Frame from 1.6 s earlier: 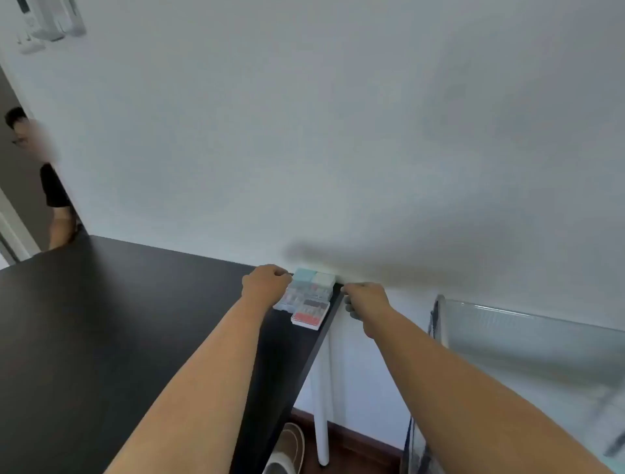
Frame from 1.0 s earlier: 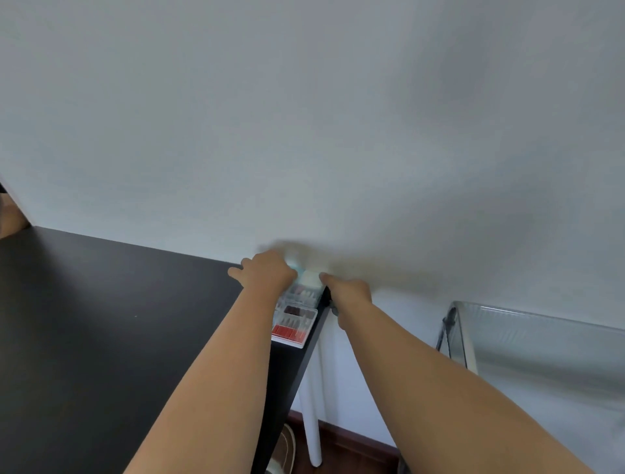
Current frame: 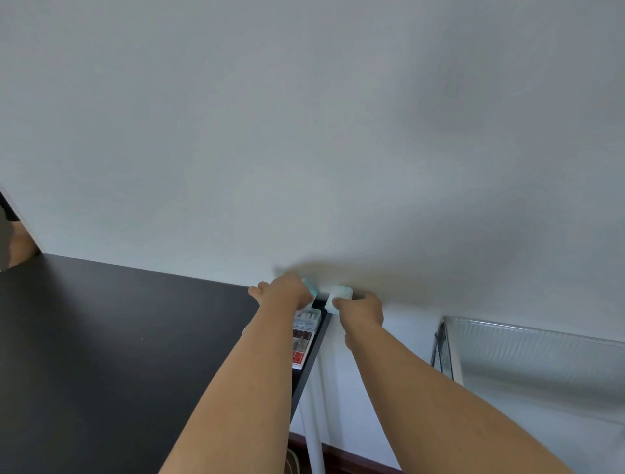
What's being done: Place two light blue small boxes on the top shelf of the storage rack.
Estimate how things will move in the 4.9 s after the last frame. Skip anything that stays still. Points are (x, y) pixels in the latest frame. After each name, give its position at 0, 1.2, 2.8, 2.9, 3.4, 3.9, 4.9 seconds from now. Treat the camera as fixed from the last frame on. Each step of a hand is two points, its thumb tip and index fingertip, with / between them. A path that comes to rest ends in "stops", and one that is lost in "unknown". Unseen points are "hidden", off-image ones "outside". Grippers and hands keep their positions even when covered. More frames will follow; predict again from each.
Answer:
light blue small box: (309, 287) (457, 276) (603, 428) (611, 431) (613, 428) (615, 428) (614, 422)
pale blue-white small box: (339, 296) (507, 278) outside outside outside outside outside
left hand: (305, 294)/(296, 293) (464, 273)/(458, 259) (579, 421)/(566, 412) (585, 422)/(576, 414) (582, 420)/(567, 409) (588, 421)/(574, 411) (591, 424)/(570, 401)
right hand: (336, 300)/(347, 293) (496, 289)/(490, 272) outside outside outside outside outside

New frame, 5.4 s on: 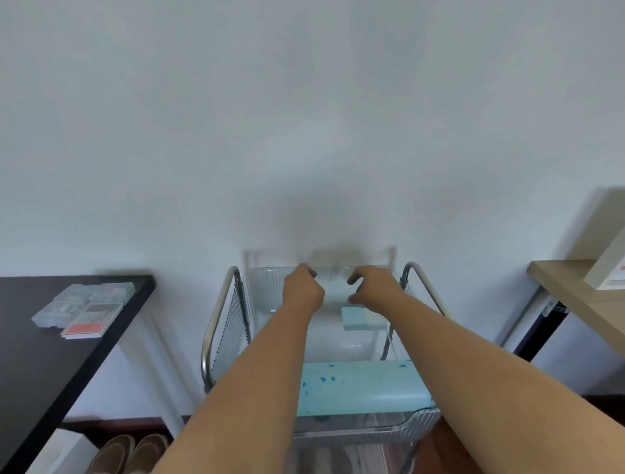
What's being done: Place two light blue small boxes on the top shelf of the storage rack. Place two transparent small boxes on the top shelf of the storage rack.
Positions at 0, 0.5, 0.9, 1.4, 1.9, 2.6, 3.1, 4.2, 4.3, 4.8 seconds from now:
transparent small box: (80, 292) (80, 292) (80, 292) (76, 294) (89, 285) (147, 249) (270, 249) (302, 333) (304, 332) (312, 327)
transparent small box: (113, 292) (113, 292) (113, 292) (115, 292) (128, 288) (180, 248) (301, 255) (329, 334) (329, 334) (329, 327)
left hand: (313, 293)/(313, 275) (125, 243)/(131, 219) (24, 306)/(21, 291) (71, 293)/(58, 314) (82, 285)/(74, 274) (146, 241)/(141, 234) (275, 256)/(271, 235) (298, 331)/(294, 316) (302, 335)/(299, 316) (306, 340)/(310, 316)
right hand: (351, 301)/(350, 285) (203, 267)/(195, 256) (124, 303)/(117, 300) (114, 290)/(120, 305) (127, 291)/(141, 289) (186, 235)/(187, 228) (304, 240)/(308, 234) (331, 333)/(328, 320) (330, 341)/(327, 324) (333, 336)/(330, 312)

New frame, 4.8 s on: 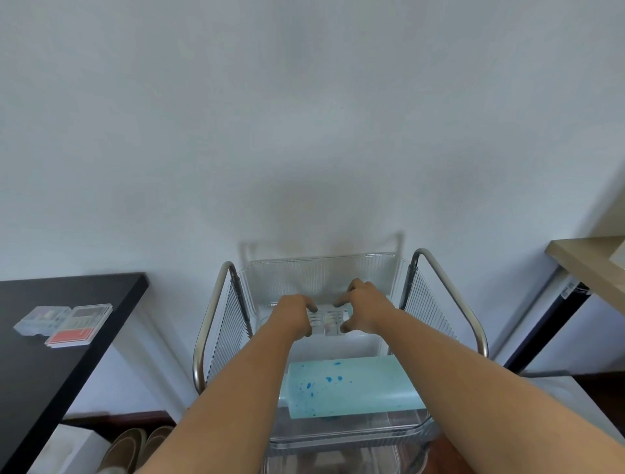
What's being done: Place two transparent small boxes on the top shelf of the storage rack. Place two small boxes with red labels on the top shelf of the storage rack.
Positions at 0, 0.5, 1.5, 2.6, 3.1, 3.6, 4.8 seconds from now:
small clear plastic case: (42, 321) (42, 321) (42, 321) (48, 323) (43, 328) (99, 284) hidden
small box with red label: (80, 325) (80, 325) (80, 325) (77, 328) (94, 325) (144, 271) (347, 288)
left hand: (310, 334)/(314, 309) (317, 330)/(319, 303) (262, 258)/(273, 241) (25, 339)/(49, 304) (47, 339)/(39, 330) (104, 279)/(100, 278) (291, 309)/(286, 310)
right hand: (338, 330)/(334, 304) (339, 324)/(336, 303) (279, 286)/(279, 271) (81, 323)/(90, 312) (90, 334)/(106, 304) (149, 273)/(165, 252) (364, 289)/(357, 276)

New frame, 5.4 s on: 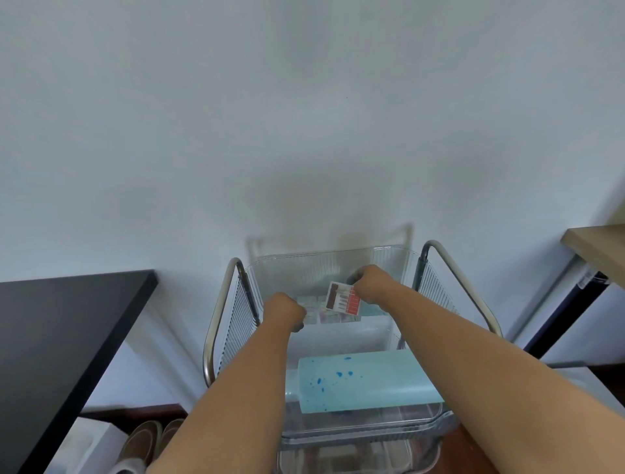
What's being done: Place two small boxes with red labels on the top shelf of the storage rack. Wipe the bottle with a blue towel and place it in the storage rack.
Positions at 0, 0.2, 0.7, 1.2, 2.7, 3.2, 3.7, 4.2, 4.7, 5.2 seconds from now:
left hand: (301, 318)/(297, 315) (307, 318)/(301, 311) (326, 326)/(313, 297) (325, 324)/(316, 298) (312, 302)/(310, 280) (284, 322)/(284, 299) outside/(44, 439) outside outside outside
right hand: (357, 288)/(347, 285) (342, 307)/(336, 287) (350, 318)/(331, 296) (346, 317)/(331, 296) (347, 296)/(335, 277) (313, 296)/(303, 289) (114, 448)/(90, 453) outside outside outside

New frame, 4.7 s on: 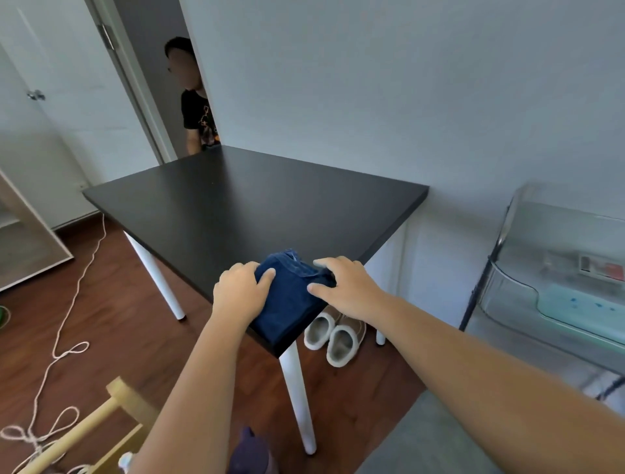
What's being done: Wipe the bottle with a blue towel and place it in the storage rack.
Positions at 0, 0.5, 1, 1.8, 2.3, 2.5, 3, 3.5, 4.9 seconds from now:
dark blue towel: (286, 296) (370, 259) (590, 282) outside (613, 313) outside outside outside outside
pale turquoise bottle: (589, 313) (589, 313) (589, 313) (618, 333) outside outside outside outside outside
left hand: (269, 268)/(262, 270) (364, 228)/(375, 226) (567, 231)/(585, 225) (531, 305)/(528, 285) (545, 292)/(542, 278) (584, 272)/(578, 261) outside/(612, 231) outside outside
right hand: (310, 283)/(314, 259) (379, 261)/(375, 250) outside/(624, 263) outside outside/(613, 271) outside outside outside outside

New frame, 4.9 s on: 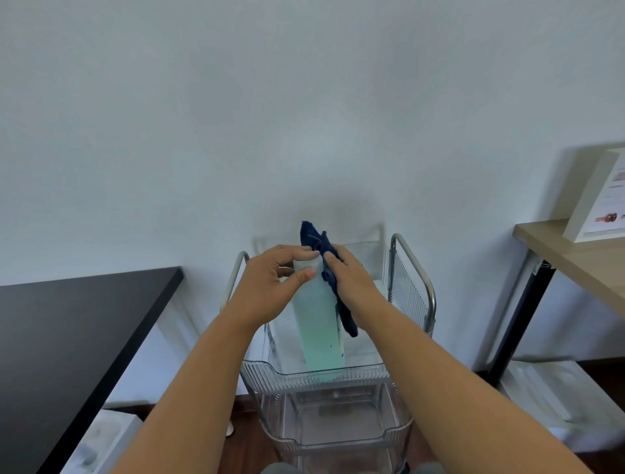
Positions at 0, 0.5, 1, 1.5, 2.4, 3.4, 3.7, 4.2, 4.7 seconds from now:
dark blue towel: (329, 269) (331, 272) (334, 287) (319, 277) (307, 286) (300, 280) stops
pale turquoise bottle: (318, 318) (315, 322) (311, 312) (305, 315) (289, 321) (285, 325) (281, 327) stops
left hand: (312, 269)/(319, 253) (311, 271)/(312, 261) (297, 264)/(301, 260) (298, 267)/(292, 260) (285, 258)/(271, 266) (272, 264)/(279, 259) (274, 262)/(276, 261) (269, 264)/(270, 263) (268, 265)/(268, 265)
right hand: (325, 252)/(314, 245) (330, 261)/(320, 248) (336, 269)/(328, 256) (309, 250)/(298, 250) (298, 270)/(296, 257) (293, 257)/(284, 253) (287, 284)/(304, 255) (288, 281)/(294, 251) (297, 265)/(297, 239)

